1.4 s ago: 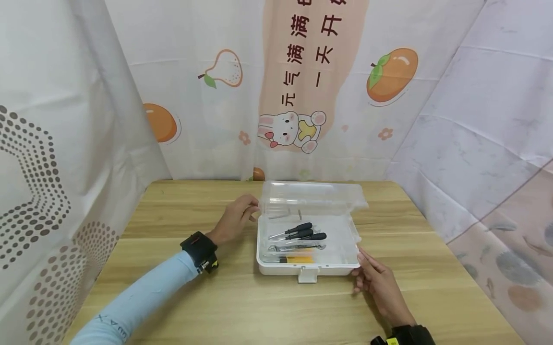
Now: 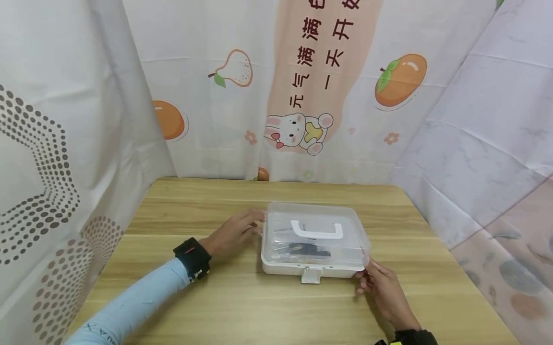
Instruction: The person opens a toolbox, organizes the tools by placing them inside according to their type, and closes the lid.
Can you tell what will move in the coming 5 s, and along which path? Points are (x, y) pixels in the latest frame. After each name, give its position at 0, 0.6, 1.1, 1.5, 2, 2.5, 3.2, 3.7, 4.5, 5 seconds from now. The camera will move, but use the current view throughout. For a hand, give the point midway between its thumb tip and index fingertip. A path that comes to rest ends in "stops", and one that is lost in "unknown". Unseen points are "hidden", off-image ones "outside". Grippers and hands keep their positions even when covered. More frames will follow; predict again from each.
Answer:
left hand: (266, 230) (267, 227) (278, 247) stops
right hand: (367, 262) (372, 264) (370, 262) (366, 275) (331, 286) (337, 278) (330, 267) (326, 274) (324, 277) (332, 273)

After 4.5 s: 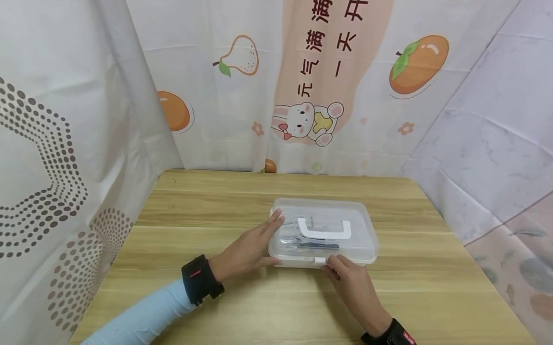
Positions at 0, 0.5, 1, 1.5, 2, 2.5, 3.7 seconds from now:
white plastic toolbox with clear lid: (323, 234) (323, 234) (322, 235) (323, 234) (324, 231) (342, 205) hidden
left hand: (287, 242) (286, 239) (280, 237) (285, 245) (291, 243) (312, 214) unknown
right hand: (331, 274) (339, 270) (373, 252) (364, 247) (365, 245) (381, 219) unknown

